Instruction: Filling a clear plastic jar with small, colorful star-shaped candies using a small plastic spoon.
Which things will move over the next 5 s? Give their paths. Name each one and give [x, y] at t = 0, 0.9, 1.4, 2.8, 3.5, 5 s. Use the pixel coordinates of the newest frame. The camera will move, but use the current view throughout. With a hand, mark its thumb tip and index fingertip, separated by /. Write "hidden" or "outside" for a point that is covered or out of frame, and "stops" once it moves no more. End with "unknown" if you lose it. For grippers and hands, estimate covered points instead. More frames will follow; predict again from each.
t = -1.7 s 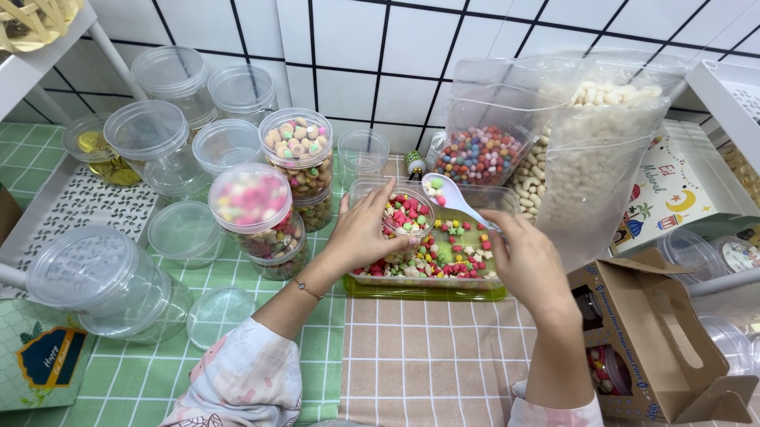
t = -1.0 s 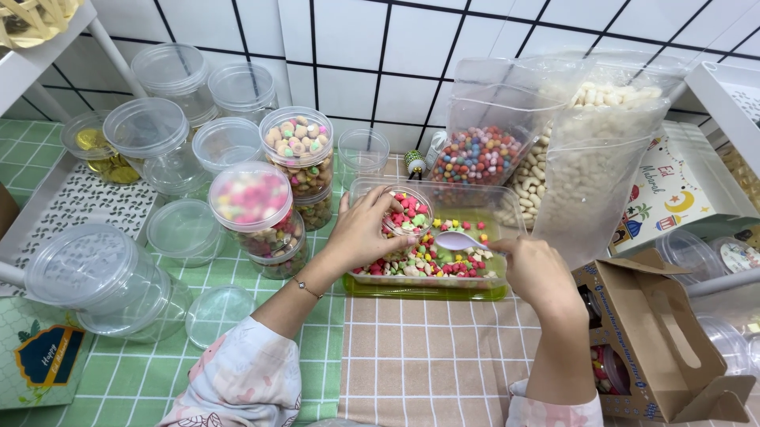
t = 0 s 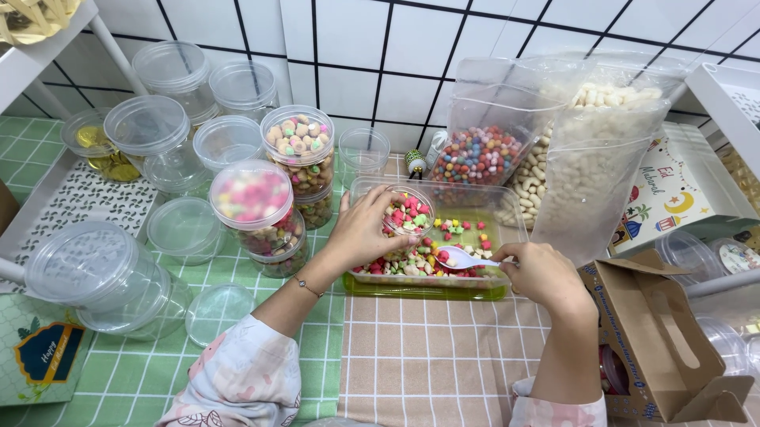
small white plastic spoon: [467, 260] [471, 203] [467, 260] [473, 230] [473, 234] [476, 246]
left hand: [417, 244]/[405, 202] [418, 246]/[405, 200] [420, 245]/[406, 188] [420, 247]/[411, 202] [419, 247]/[398, 176] [418, 244]/[410, 195]
right hand: [508, 267]/[497, 264] [520, 242]/[498, 220] [502, 265]/[487, 245] [513, 250]/[495, 240] [522, 246]/[505, 239] [519, 251]/[513, 249]

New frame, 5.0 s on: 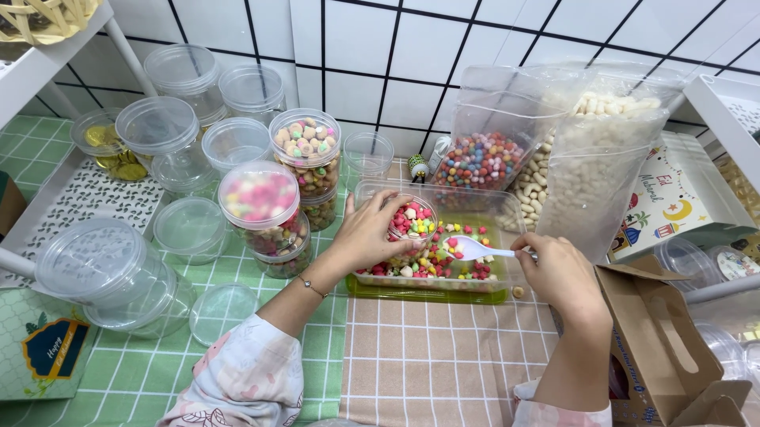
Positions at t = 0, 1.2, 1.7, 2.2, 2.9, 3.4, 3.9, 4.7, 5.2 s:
small white plastic spoon: [477, 250] [429, 210] [441, 203] [425, 224] [442, 245] stops
clear plastic jar of colorful star candies: [411, 225] [411, 229] [411, 229] [412, 230] [430, 231] [486, 255] [501, 243] [481, 248] [495, 250]
clear round plastic lid: [224, 314] [224, 314] [224, 314] [224, 314] [224, 314] [224, 314] [225, 308] [358, 339] [512, 239]
left hand: [421, 247]/[413, 198] [425, 255]/[404, 177] [425, 256]/[400, 173] [425, 254]/[398, 170] [443, 274]/[431, 196] [392, 248]/[370, 187] [280, 328]/[245, 275] [357, 380]/[358, 297] [518, 280]/[510, 213]
right hand: [520, 255]/[514, 253] [484, 240]/[466, 226] [493, 237]/[474, 223] [479, 246]/[461, 237] [459, 282]/[496, 227] [456, 301]/[533, 240] [467, 272]/[550, 238] [451, 283]/[527, 243] [453, 284]/[535, 240]

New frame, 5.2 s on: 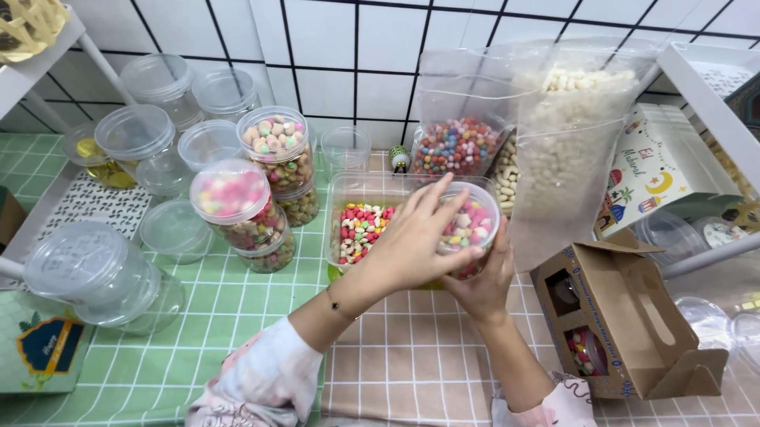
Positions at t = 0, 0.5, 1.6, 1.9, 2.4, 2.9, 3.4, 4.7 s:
clear plastic jar of colorful star candies: [465, 232] [438, 256] [456, 247] [459, 241] [293, 272] [222, 292] [219, 290] [211, 261]
clear round plastic lid: [463, 217] [439, 236] [461, 224] [460, 228] [294, 256] [217, 285] [213, 283] [206, 254]
lidded clear jar of pink and yellow candies: [237, 206] [237, 206] [237, 206] [237, 206] [237, 206] [237, 206] [199, 202] [235, 204]
left hand: [476, 258]/[469, 193] [443, 275]/[461, 221] [449, 251]/[436, 177] [476, 276]/[446, 184] [307, 309]/[293, 221] [234, 320]/[222, 262] [220, 223]/[166, 171] [249, 264]/[203, 234]
right hand: [427, 269]/[503, 220] [425, 306]/[460, 226] [462, 286]/[470, 229] [428, 272]/[497, 227] [419, 275]/[452, 235] [416, 273]/[431, 242] [416, 272]/[424, 243] [421, 266]/[427, 267]

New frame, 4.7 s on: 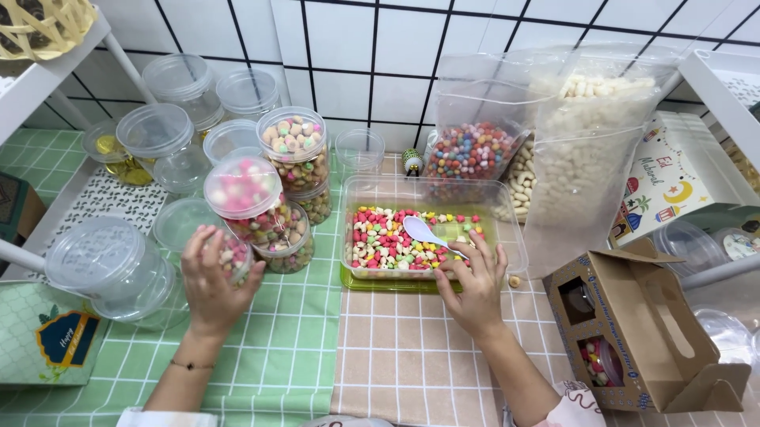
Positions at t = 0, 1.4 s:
left hand: [264, 263]/[221, 232] [396, 159]/[371, 127]

